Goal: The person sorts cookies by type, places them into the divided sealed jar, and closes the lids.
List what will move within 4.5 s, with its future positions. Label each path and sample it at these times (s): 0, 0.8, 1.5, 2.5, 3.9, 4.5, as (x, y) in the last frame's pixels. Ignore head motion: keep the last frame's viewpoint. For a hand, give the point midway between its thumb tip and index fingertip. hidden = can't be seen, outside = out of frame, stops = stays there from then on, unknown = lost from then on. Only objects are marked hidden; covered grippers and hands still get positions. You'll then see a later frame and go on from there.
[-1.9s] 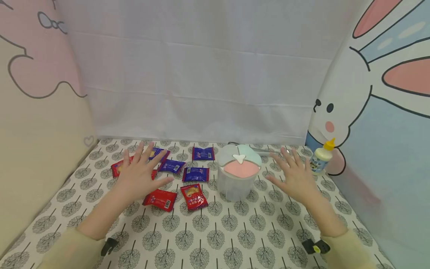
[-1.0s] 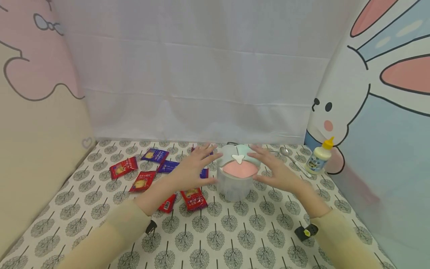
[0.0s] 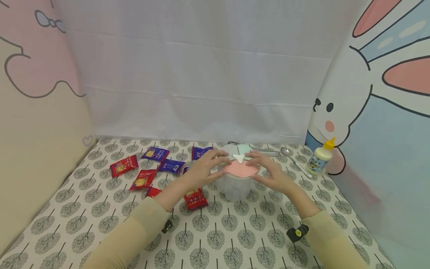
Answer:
red cookie packet: (195, 198) (195, 198) (195, 198) (194, 196) (242, 157) (244, 169)
left hand: (228, 168) (228, 157) (207, 164) (192, 190) (237, 154) (238, 172)

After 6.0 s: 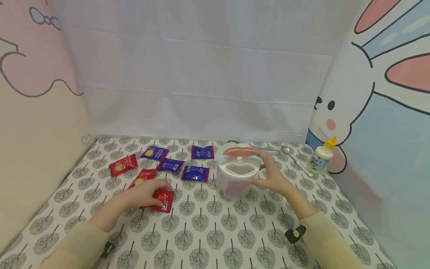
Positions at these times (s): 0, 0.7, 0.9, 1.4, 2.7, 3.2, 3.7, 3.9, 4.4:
red cookie packet: (161, 200) (168, 181) (175, 172) (210, 151) (241, 165) hidden hidden hidden hidden
left hand: (167, 198) (173, 176) (180, 167) (208, 145) (232, 168) (227, 167) (178, 159) (162, 164) (149, 173)

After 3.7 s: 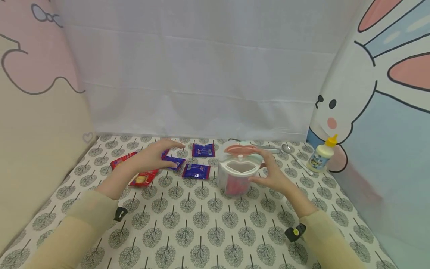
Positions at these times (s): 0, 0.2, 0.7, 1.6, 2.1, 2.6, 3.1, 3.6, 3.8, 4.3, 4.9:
red cookie packet: (144, 178) (144, 178) (144, 178) (151, 175) (174, 157) (208, 150) (237, 152) (243, 157) (242, 161) (242, 171) hidden
left hand: (180, 157) (163, 161) (150, 171) (153, 166) (173, 153) (205, 147) (233, 149) (239, 157) (238, 162) (240, 178) (198, 157)

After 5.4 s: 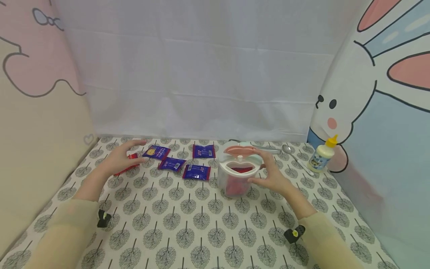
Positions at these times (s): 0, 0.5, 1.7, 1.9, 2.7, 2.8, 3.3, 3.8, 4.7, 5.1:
red cookie packet: (128, 164) (127, 163) (144, 148) (152, 141) (205, 142) (213, 143) (238, 152) (242, 163) (241, 170) hidden
left hand: (145, 151) (133, 159) (148, 147) (156, 140) (204, 143) (211, 145) (235, 155) (237, 167) (236, 177) (234, 167)

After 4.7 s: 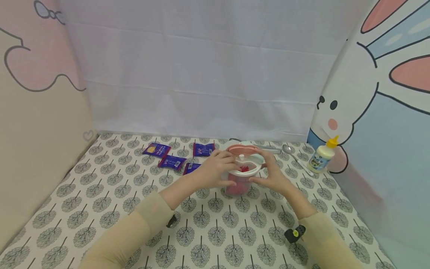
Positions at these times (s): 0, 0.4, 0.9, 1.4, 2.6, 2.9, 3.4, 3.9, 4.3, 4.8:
left hand: (237, 176) (235, 166) (230, 169) (230, 172) (227, 154) (228, 162) (224, 159) (229, 158) (231, 159) (232, 164)
right hand: (251, 165) (252, 165) (250, 170) (249, 167) (251, 163) (257, 162) (261, 163) (252, 169) (255, 164) (258, 164)

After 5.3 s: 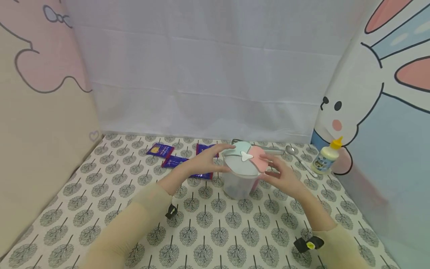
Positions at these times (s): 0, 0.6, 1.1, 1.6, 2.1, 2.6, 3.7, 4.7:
left hand: (232, 159) (232, 161) (234, 164) (234, 169) (234, 167) (232, 157) (207, 156) (193, 170)
right hand: (259, 166) (253, 166) (255, 165) (252, 170) (251, 168) (256, 169) (254, 166) (254, 165)

